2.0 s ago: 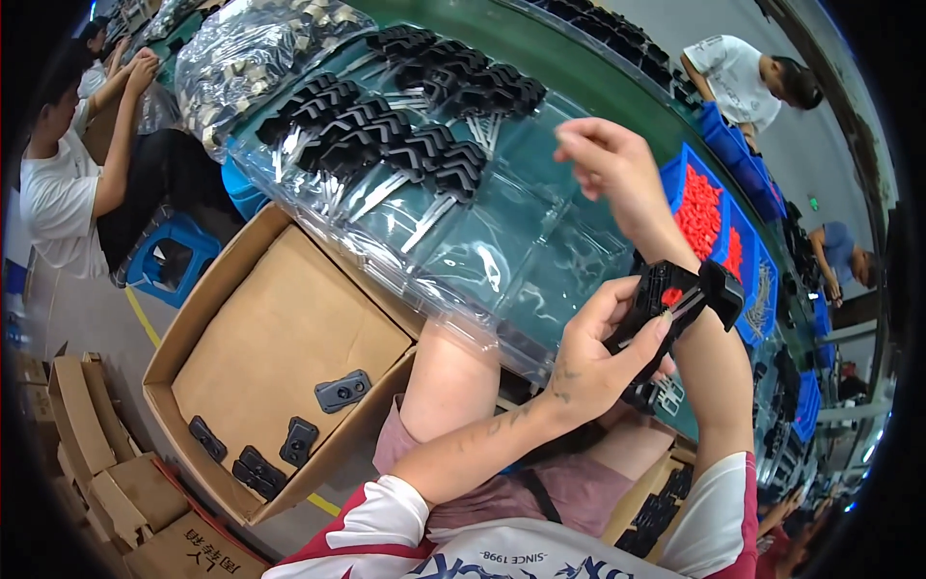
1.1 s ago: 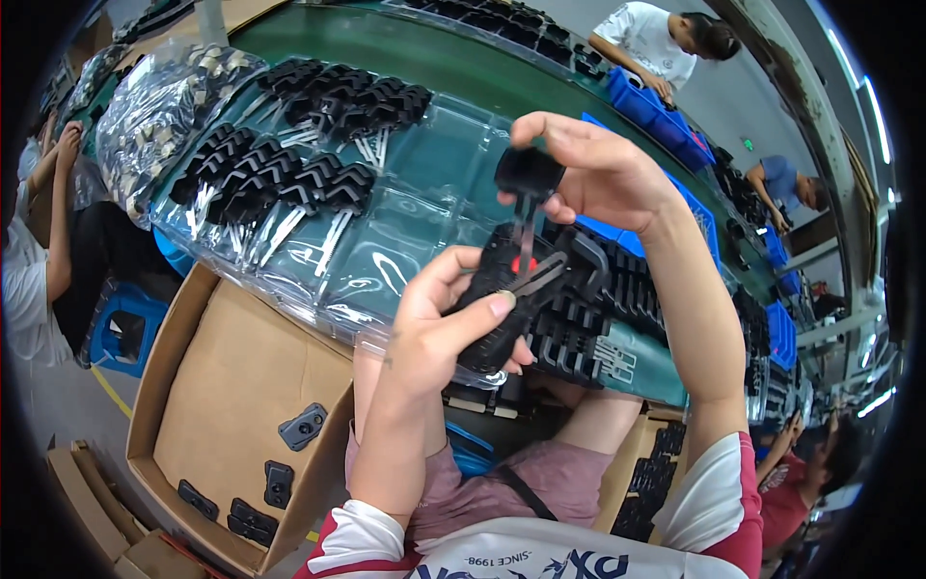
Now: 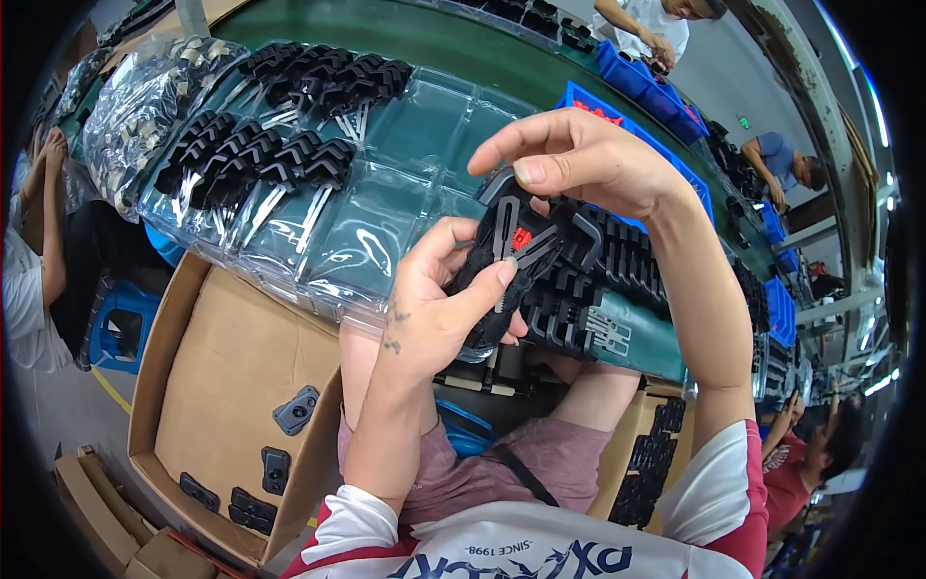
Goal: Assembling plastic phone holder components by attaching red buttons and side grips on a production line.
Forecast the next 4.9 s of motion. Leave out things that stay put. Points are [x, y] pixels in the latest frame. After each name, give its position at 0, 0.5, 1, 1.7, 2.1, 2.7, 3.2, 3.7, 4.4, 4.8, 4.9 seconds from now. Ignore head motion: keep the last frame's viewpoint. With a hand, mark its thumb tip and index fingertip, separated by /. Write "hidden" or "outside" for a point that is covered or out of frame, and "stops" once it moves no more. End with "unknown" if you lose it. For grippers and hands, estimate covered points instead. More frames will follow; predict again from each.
black phone holder body: [503, 278] [532, 315] [516, 280] [529, 289] [538, 293] [543, 298] [539, 297] [539, 299] [539, 292] [549, 296] [549, 296]
black corner grip with metal arm: [503, 185] [526, 230] [466, 186] [492, 206] [507, 205] [514, 207] [508, 202] [509, 207] [511, 198] [523, 212] [526, 213]
black bottom grip with slotted metal plate: [584, 326] [584, 326] [584, 326] [581, 411] [588, 420] [584, 408] [568, 412] [561, 403] [594, 425] [684, 372] [677, 377]
left hand: [513, 274]/[502, 246] [534, 285]/[534, 276] [496, 240]/[502, 234] [520, 260]/[519, 254] [532, 268]/[533, 265] [533, 268]/[536, 262] [526, 264]/[528, 257] [527, 265]/[527, 257] [532, 259]/[533, 254] [540, 269]/[542, 271] [540, 269]/[544, 269]
right hand: [516, 185]/[483, 166] [547, 207]/[515, 177] [602, 351]/[612, 326] [569, 412]/[597, 388] [570, 410]/[590, 394] [604, 390]/[591, 391] [596, 397]/[581, 398] [583, 386]/[573, 385] [606, 409]/[601, 409] [704, 372]/[712, 342] [691, 382]/[707, 352]

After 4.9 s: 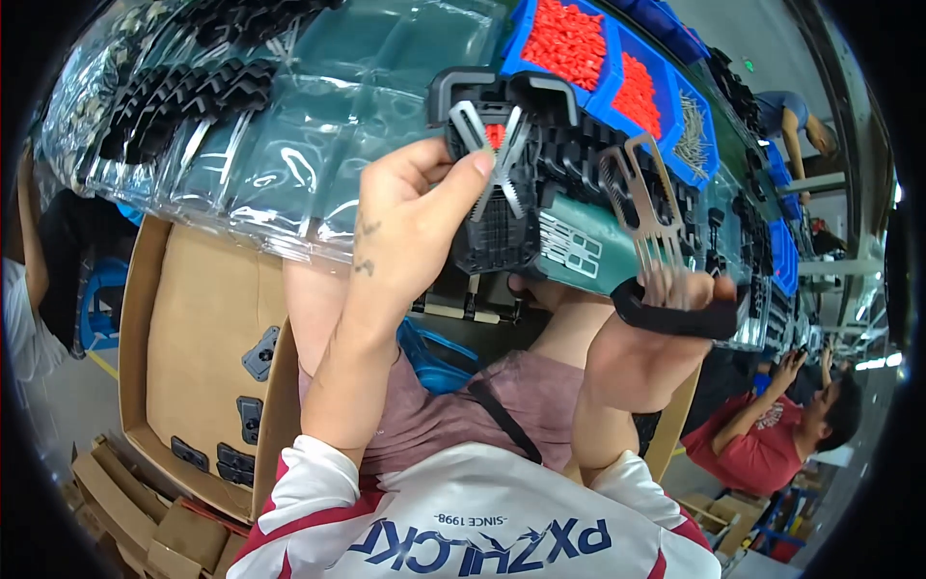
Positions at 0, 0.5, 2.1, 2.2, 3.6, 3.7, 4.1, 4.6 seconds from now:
black phone holder body: [496, 195] [494, 178] [512, 174] [516, 176] [519, 169] [516, 166] [523, 175] [520, 176]
black corner grip with metal arm: [457, 90] [446, 72] [456, 63] [461, 65] [466, 46] [462, 44] [467, 45] [470, 48]
black bottom grip with slotted metal plate: [674, 314] [504, 271] [519, 279] [521, 283] [519, 290] [518, 287] [518, 299] [516, 305]
left hand: [480, 159]/[488, 161] [452, 151]/[480, 139] [507, 218]/[505, 149] [509, 223]/[509, 152] [487, 220]/[415, 62] stops
right hand: [693, 322]/[715, 283] [492, 289]/[471, 283] [558, 271]/[593, 191] [562, 251]/[590, 167] [626, 72]/[626, 71] [632, 69]/[633, 68] [635, 69]/[640, 65] [665, 94]/[649, 80]

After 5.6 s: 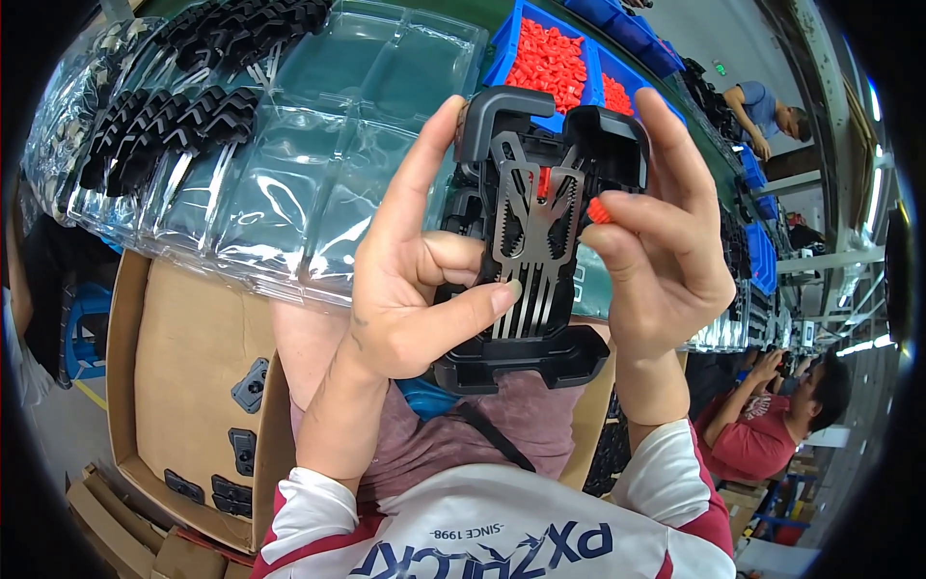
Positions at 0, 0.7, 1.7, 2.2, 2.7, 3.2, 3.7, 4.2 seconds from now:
black phone holder body: [532, 239] [543, 247] [545, 243] [546, 244] [527, 252] [549, 270] [549, 287] [546, 289]
black corner grip with metal arm: [496, 113] [520, 132] [522, 139] [522, 139] [543, 162] [508, 154] [503, 181] [492, 179]
black bottom grip with slotted metal plate: [521, 359] [527, 366] [526, 364] [526, 365] [535, 343] [539, 381] [535, 392] [530, 395]
small red gear: [598, 211] [526, 256] [528, 254] [527, 253] [530, 251] [526, 276] [523, 291] [518, 295]
left hand: [496, 298]/[435, 122] [511, 305]/[451, 129] [509, 305]/[457, 137] [511, 309]/[437, 131] [502, 297]/[461, 138] [505, 312]/[453, 147] [498, 333]/[414, 146] [501, 327]/[430, 146]
right hand: [580, 249]/[599, 206] [530, 282]/[541, 244] [544, 263]/[544, 246] [537, 266]/[549, 247] [543, 262]/[552, 247] [761, 241]/[710, 105] [623, 96]/[626, 82] [606, 108]/[606, 100]

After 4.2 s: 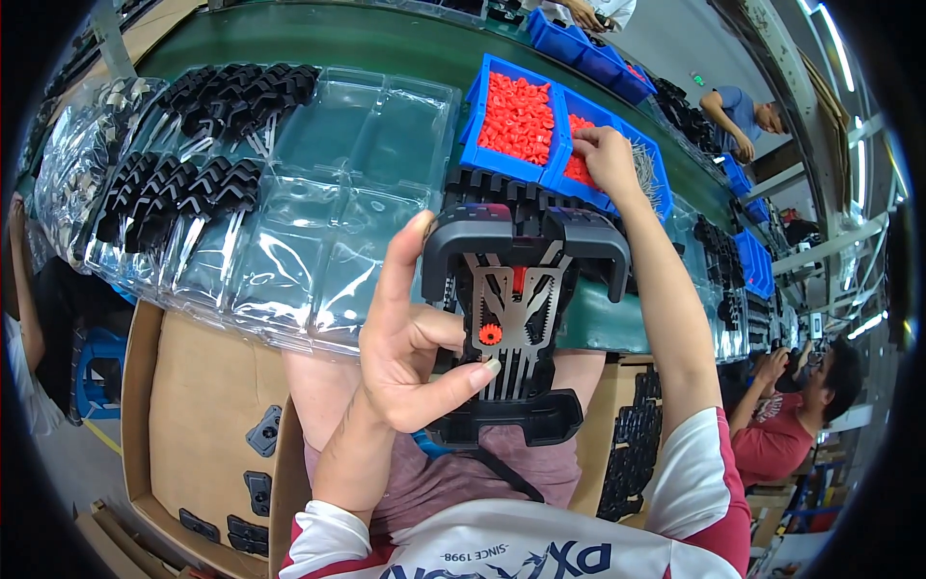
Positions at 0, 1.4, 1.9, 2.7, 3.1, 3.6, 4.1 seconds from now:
black phone holder body: [514, 327] [499, 294] [501, 292] [507, 295] [502, 294] [509, 302] [516, 305]
black corner grip with metal arm: [460, 239] [448, 191] [449, 193] [460, 198] [449, 196] [471, 212] [478, 220]
black bottom grip with slotted metal plate: [508, 418] [505, 395] [507, 394] [513, 394] [509, 395] [515, 394] [528, 392]
small red gear: [491, 334] [480, 298] [481, 299] [489, 302] [483, 302] [490, 310] [499, 312]
left hand: [479, 363]/[407, 215] [478, 337]/[397, 199] [475, 338]/[398, 200] [479, 337]/[396, 206] [479, 341]/[398, 207] [475, 348]/[408, 214] [485, 354]/[418, 223]
right hand: [577, 147]/[578, 139] [518, 314]/[527, 285] [513, 330]/[523, 277] [524, 319]/[532, 297] [523, 321]/[537, 292] [531, 303]/[547, 303] [528, 314]/[549, 314]

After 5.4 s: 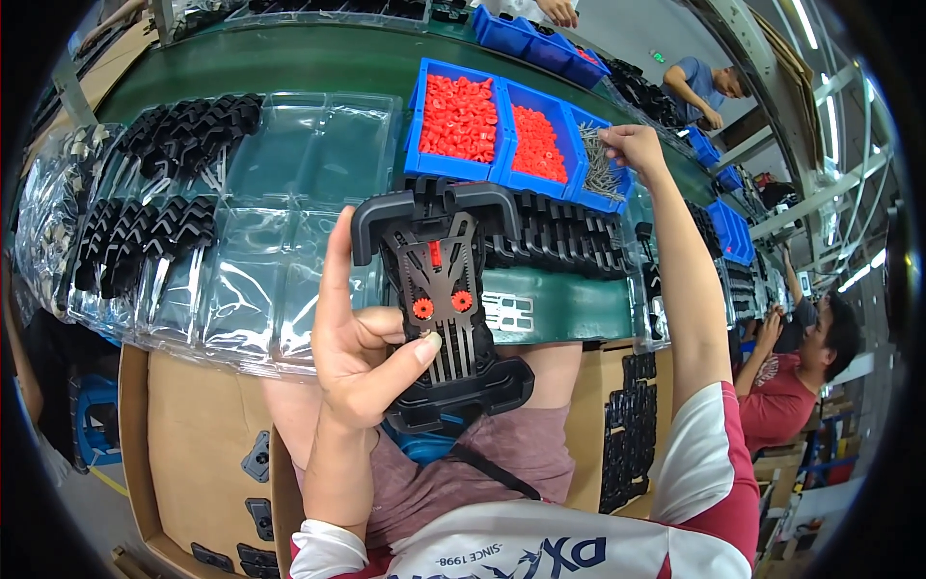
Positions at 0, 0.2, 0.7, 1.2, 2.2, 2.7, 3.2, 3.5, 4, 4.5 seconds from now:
black phone holder body: [441, 301] [442, 299] [445, 301] [457, 312] [431, 280] [429, 279] [424, 281] [422, 283] [428, 281] [436, 300]
black corner grip with metal arm: [379, 217] [382, 215] [381, 214] [405, 237] [375, 199] [367, 197] [359, 191] [353, 195] [364, 198] [362, 212]
black bottom grip with slotted metal plate: [463, 398] [461, 392] [461, 395] [473, 395] [444, 385] [450, 374] [450, 373] [442, 383] [449, 377] [471, 383]
small red gear: [422, 308] [423, 305] [424, 308] [439, 320] [417, 285] [413, 285] [408, 282] [406, 286] [413, 287] [418, 303]
small red gear: [462, 301] [461, 297] [464, 300] [477, 310] [445, 270] [445, 271] [441, 271] [439, 274] [444, 272] [453, 290]
thin metal spring: hidden hidden hidden [550, 295] [438, 319] [443, 320] [437, 322] [433, 321] [437, 319] [444, 338]
thin metal spring: hidden hidden hidden [584, 297] [505, 335] [531, 323] [489, 312] [456, 329] [448, 313] [457, 335]
left hand: [422, 343]/[335, 223] [423, 341]/[335, 222] [425, 344]/[336, 222] [423, 344]/[337, 228] [414, 325]/[329, 222] [409, 321]/[318, 223] [409, 318]/[318, 218] [412, 319]/[319, 217] [414, 317]/[312, 222] [423, 334]/[322, 230]
right hand: [606, 136]/[604, 136] [612, 134]/[607, 136] [635, 136]/[626, 129] [546, 304]/[572, 242] [450, 342]/[448, 321] [464, 329]/[464, 299] [473, 331]/[482, 283] [461, 341]/[471, 294] [458, 334]/[453, 303] [555, 322]/[555, 298]

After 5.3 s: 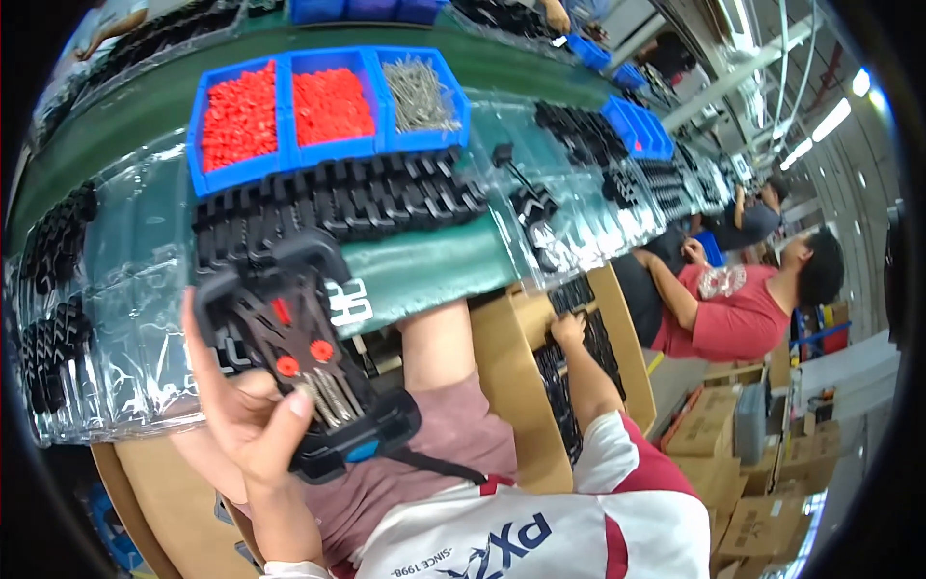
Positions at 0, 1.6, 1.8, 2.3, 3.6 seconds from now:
black phone holder body: [305, 359] [283, 433] [308, 435] [254, 446] [234, 462]
black corner grip with metal arm: [217, 297] [302, 495] [342, 503] [217, 473] [255, 527]
black bottom grip with slotted metal plate: [359, 439] [284, 384] [325, 400] [265, 416] hidden
black cover plate: hidden [351, 417] [350, 456] [299, 430] [243, 463]
left hand: [283, 391]/[174, 303] [293, 430]/[277, 409] [317, 432]/[269, 400] [267, 462]/[217, 426] [278, 498]/[236, 485]
right hand: [555, 316]/[565, 315] [309, 430]/[292, 345] [304, 426]/[270, 360] [293, 435]/[275, 412] [267, 510]/[255, 485]

